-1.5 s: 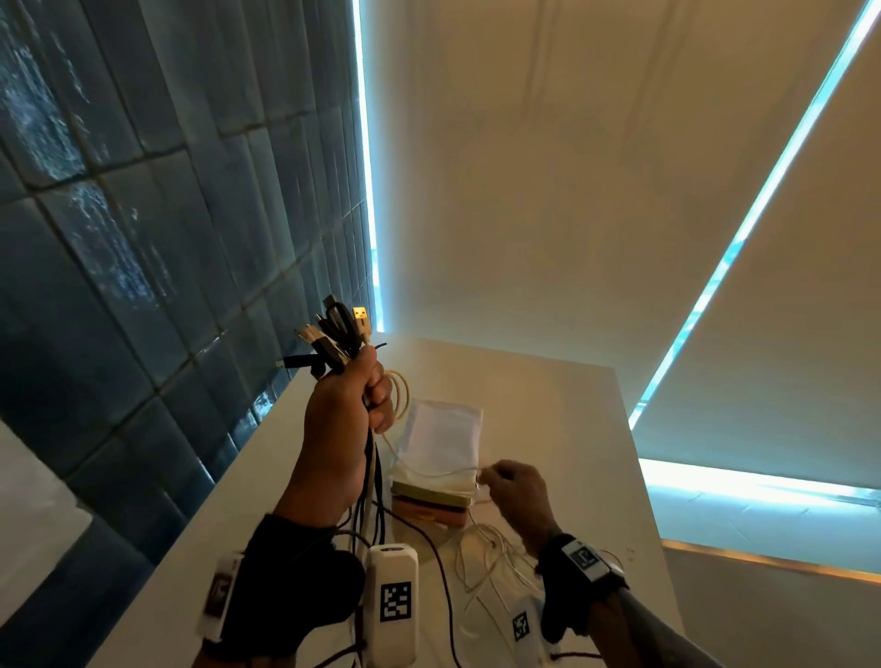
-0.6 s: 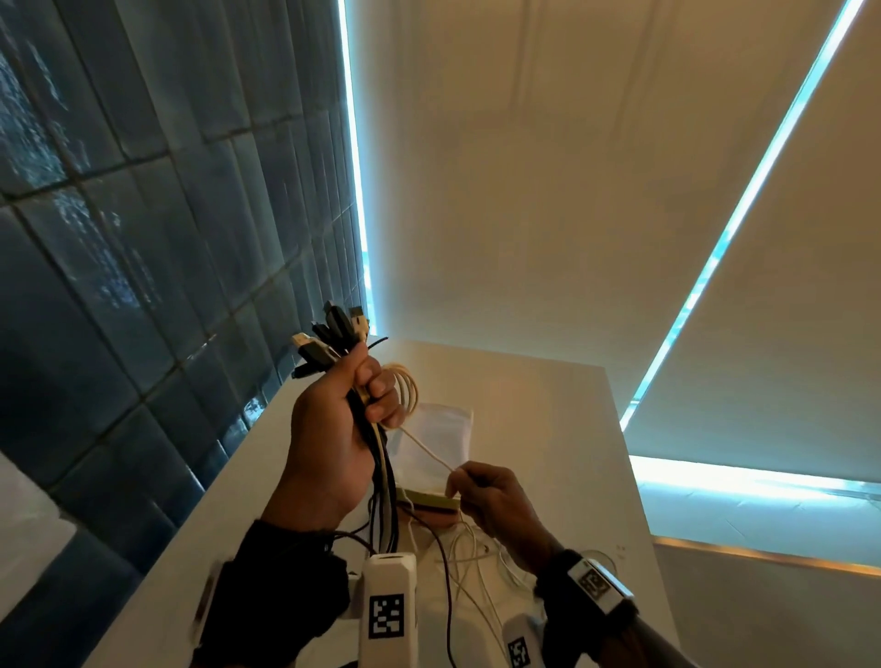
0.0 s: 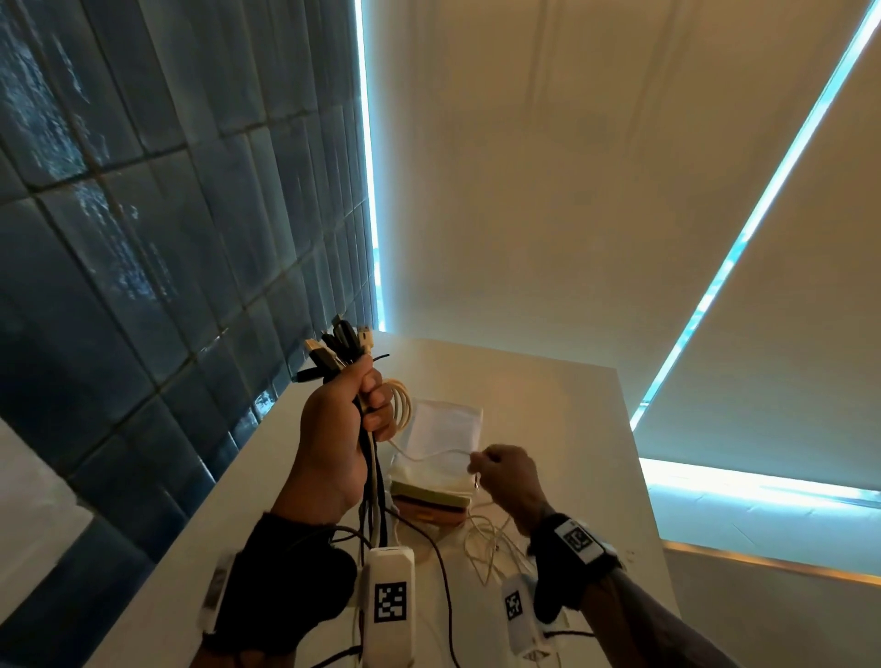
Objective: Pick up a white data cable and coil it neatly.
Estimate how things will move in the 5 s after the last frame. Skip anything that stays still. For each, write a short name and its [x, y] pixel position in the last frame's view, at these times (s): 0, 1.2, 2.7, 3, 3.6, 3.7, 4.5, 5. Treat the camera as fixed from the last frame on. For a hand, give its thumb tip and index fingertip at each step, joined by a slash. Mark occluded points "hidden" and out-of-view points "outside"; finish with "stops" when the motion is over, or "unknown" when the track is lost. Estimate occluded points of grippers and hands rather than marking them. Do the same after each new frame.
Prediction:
bundle of black and white cables: [355, 379] [355, 366] [353, 364] [354, 387] [360, 384] [360, 385] [349, 398] [356, 387]
white data cable: [399, 420] [404, 406] [410, 407] [399, 428] [408, 408] [408, 409] [394, 429] [409, 397]
right hand: [474, 455]/[468, 473] [467, 485]/[459, 501] [452, 489]/[446, 505] [451, 417]/[445, 429] [438, 467]/[425, 472] [443, 474]/[427, 476] [456, 435]/[452, 444] [427, 453]/[418, 459]

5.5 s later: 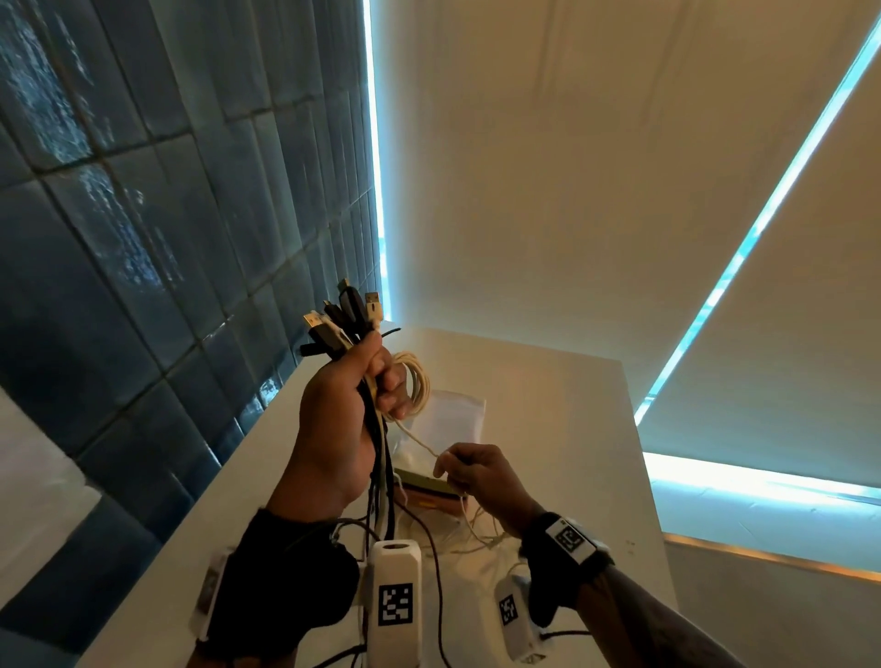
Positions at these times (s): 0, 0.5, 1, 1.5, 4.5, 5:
bundle of black and white cables: [361, 355] [355, 382] [362, 377] [342, 352] [404, 380] hidden
white data cable: [413, 395] [395, 416] [410, 387] [401, 385] [451, 426] hidden
left hand: [374, 334]/[375, 374] [369, 361]/[370, 392] [364, 340]/[370, 374] [357, 322]/[356, 363] [422, 360]/[426, 403] unknown
right hand: [443, 456]/[437, 474] [452, 410]/[448, 422] [423, 433]/[417, 438] [454, 464]/[447, 482] [465, 488]/[451, 497] unknown

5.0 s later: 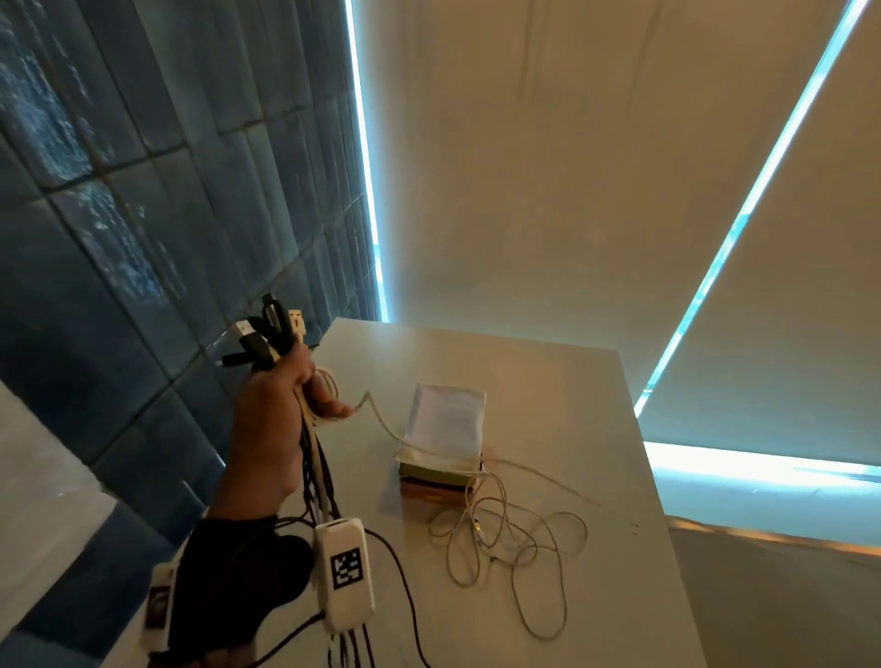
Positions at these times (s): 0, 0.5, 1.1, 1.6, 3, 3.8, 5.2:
bundle of black and white cables: hidden hidden [359, 375] [380, 329] [358, 362] [362, 361] [432, 368]
white data cable: hidden hidden [510, 417] [466, 447] [447, 519] [432, 489] hidden
white data cable: [509, 540] [509, 540] [509, 540] [509, 540] [509, 540] [501, 493] [521, 455]

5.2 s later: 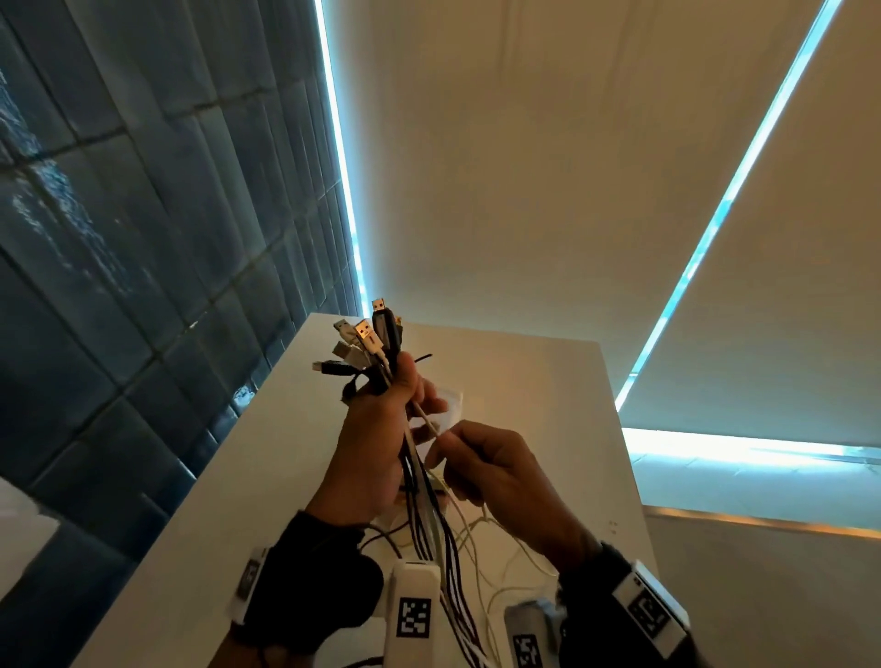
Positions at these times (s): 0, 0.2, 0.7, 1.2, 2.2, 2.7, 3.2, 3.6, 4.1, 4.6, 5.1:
bundle of black and white cables: [388, 380] [369, 372] [333, 369] [354, 390] [315, 375] [328, 396] [338, 383] [316, 376] [339, 401] [334, 384] [297, 376]
white data cable: [461, 503] [458, 514] [446, 491] [436, 450] [430, 477] [428, 424] [445, 539] [428, 490] [437, 429] [410, 446] [392, 447]
left hand: [404, 354]/[421, 398] [392, 344]/[401, 390] [356, 346]/[377, 374] [363, 359]/[389, 392] [332, 346]/[338, 380] [344, 373]/[365, 403] [348, 349]/[362, 385] [336, 347]/[345, 390] [356, 377]/[369, 411] [351, 353]/[365, 389] [313, 341]/[323, 377]
right hand: [447, 438]/[435, 464] [450, 459]/[451, 491] [457, 476]/[453, 502] [449, 414]/[440, 438] [442, 468]/[448, 498] [448, 422]/[444, 433] [434, 445]/[428, 474] [451, 489]/[453, 515] [475, 434]/[468, 448] [431, 481]/[425, 500] [462, 496]/[459, 516]

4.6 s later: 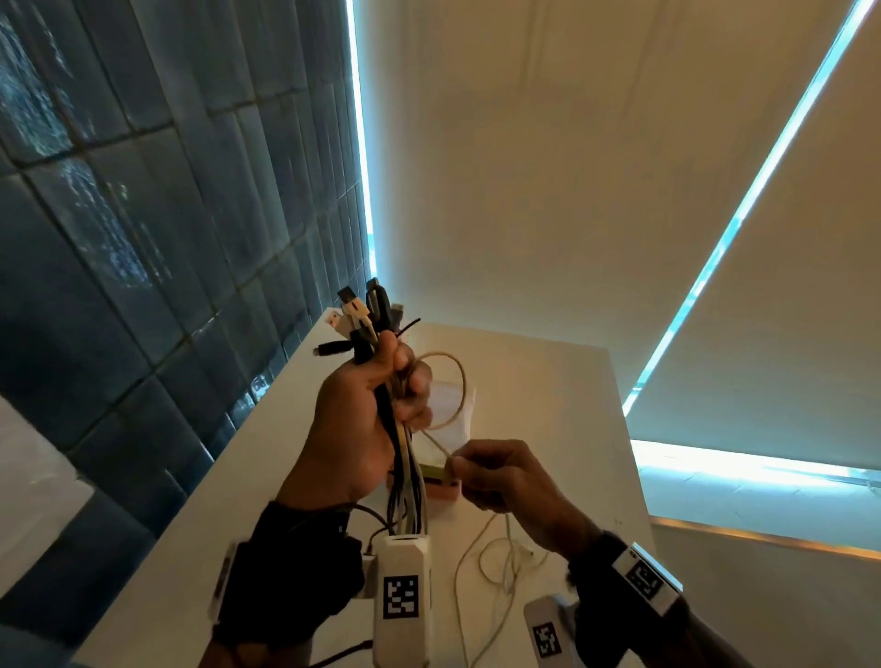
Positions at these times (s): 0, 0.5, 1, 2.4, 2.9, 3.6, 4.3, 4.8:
bundle of black and white cables: [374, 361] [340, 353] [380, 372] [362, 358] [412, 362] [340, 322] [431, 365] [362, 331]
white data cable: [443, 420] [420, 426] [444, 377] [426, 419] [461, 386] [412, 376] [482, 378] [436, 374]
left hand: [390, 334]/[403, 367] [355, 322]/[365, 354] [392, 349]/[404, 373] [381, 334]/[393, 361] [423, 341]/[438, 365] [355, 294]/[367, 325] [450, 350]/[472, 380] [382, 311]/[390, 337]
right hand: [454, 461]/[446, 479] [475, 483]/[472, 502] [487, 395]/[480, 406] [505, 446]/[497, 462] [474, 412]/[461, 429] [528, 475]/[535, 510] [502, 398]/[494, 409] [555, 480]/[560, 507]

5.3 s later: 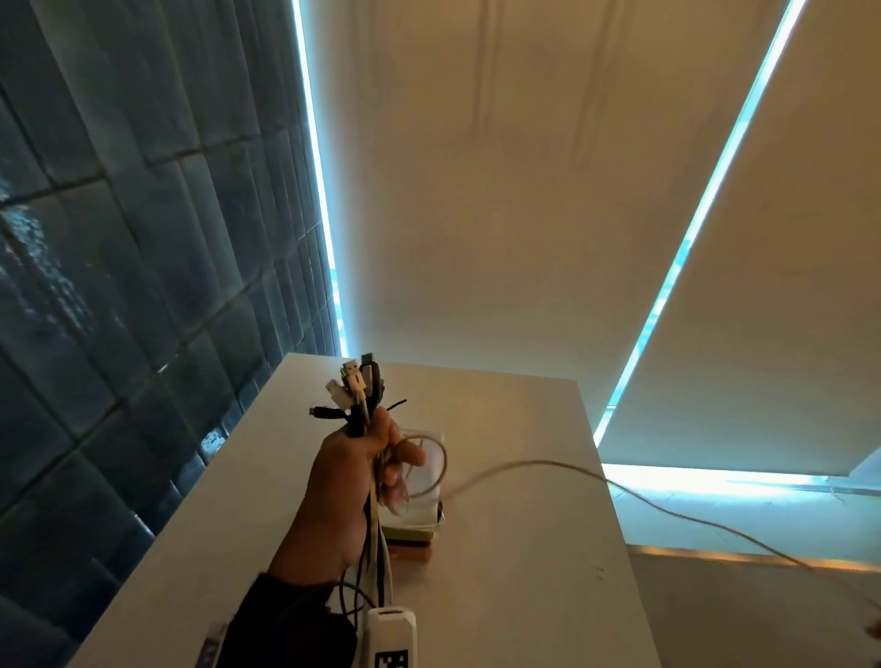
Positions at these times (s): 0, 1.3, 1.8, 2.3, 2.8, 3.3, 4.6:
bundle of black and white cables: hidden [283, 428] [301, 430] [318, 432] [335, 434] [340, 406] [368, 346]
white data cable: hidden [394, 527] [411, 493] [427, 459] [443, 427] [457, 536] hidden

